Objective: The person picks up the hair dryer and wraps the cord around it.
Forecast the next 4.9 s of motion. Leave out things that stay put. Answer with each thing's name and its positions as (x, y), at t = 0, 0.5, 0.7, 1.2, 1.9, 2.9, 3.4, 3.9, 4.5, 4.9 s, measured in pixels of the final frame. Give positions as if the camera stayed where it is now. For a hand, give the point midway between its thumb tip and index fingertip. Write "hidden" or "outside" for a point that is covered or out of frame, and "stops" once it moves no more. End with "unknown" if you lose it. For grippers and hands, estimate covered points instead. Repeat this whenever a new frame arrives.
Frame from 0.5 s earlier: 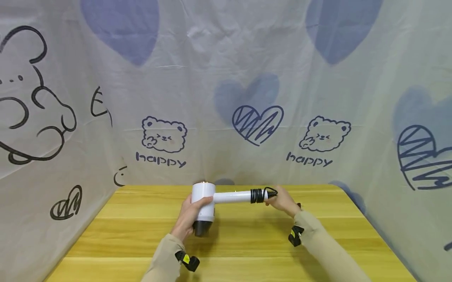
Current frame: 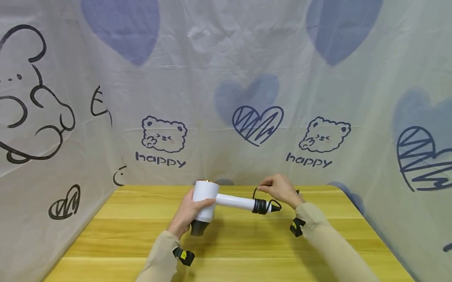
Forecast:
white hair dryer with black cord: (221, 201) (221, 202) (221, 201) (217, 197) (214, 194) (216, 195) (219, 201) (222, 208) stops
right hand: (255, 186) (250, 184) (250, 187) (248, 192) (244, 198) (248, 208) (257, 198) (251, 199) (246, 199) (241, 202)

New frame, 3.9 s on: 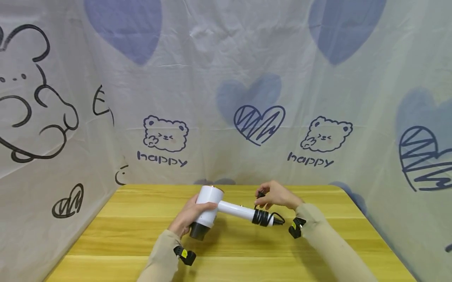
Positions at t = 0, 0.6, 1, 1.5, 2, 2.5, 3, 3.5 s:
left hand: (213, 197) (213, 197) (211, 198) (207, 200) (207, 207) stops
right hand: (252, 198) (247, 198) (242, 201) (240, 204) stops

